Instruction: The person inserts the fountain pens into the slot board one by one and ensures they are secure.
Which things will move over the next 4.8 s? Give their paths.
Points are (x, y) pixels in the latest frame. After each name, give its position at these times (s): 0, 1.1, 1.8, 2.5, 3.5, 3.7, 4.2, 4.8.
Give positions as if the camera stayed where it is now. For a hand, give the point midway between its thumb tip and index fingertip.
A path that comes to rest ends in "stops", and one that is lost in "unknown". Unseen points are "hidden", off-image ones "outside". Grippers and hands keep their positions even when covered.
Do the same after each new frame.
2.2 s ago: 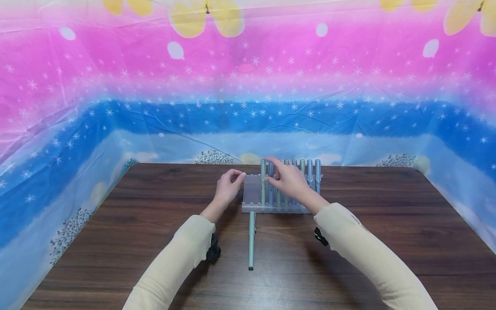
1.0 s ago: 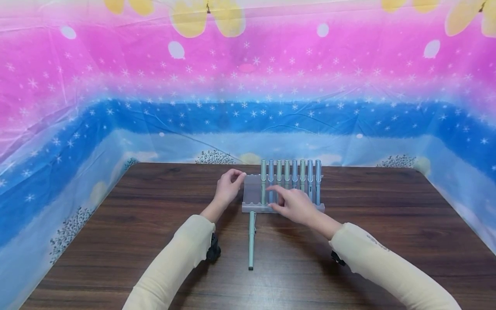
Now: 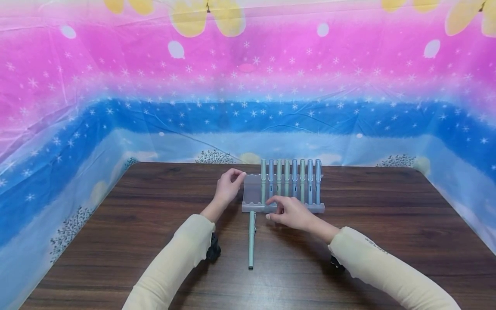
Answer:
pale green fountain pen: (252, 239) (252, 239) (257, 243) (272, 244) (275, 243) (276, 242) (275, 234) (271, 216)
right hand: (260, 208) (250, 213) (249, 218) (251, 222) (255, 218) (255, 216) (256, 204) (257, 189)

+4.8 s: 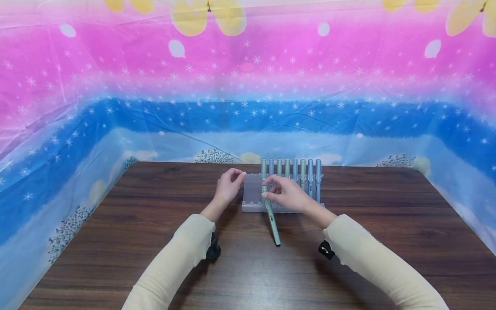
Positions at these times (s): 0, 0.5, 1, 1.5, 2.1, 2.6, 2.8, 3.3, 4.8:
pale green fountain pen: (271, 216) (268, 203) (267, 192) (267, 183) (263, 177) (260, 179) (259, 180) (257, 183) (255, 183)
right hand: (257, 189) (257, 178) (258, 168) (259, 160) (256, 155) (255, 157) (254, 159) (251, 164) (249, 166)

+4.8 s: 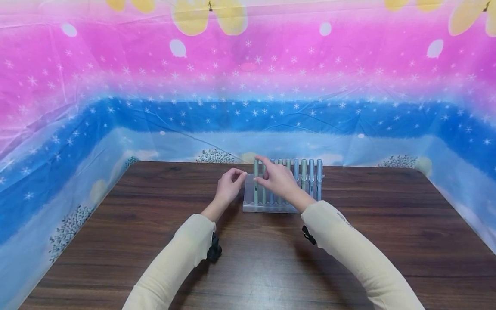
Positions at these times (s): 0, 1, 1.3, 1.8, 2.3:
right hand: (250, 166) (250, 166) (250, 165) (256, 169) (265, 189)

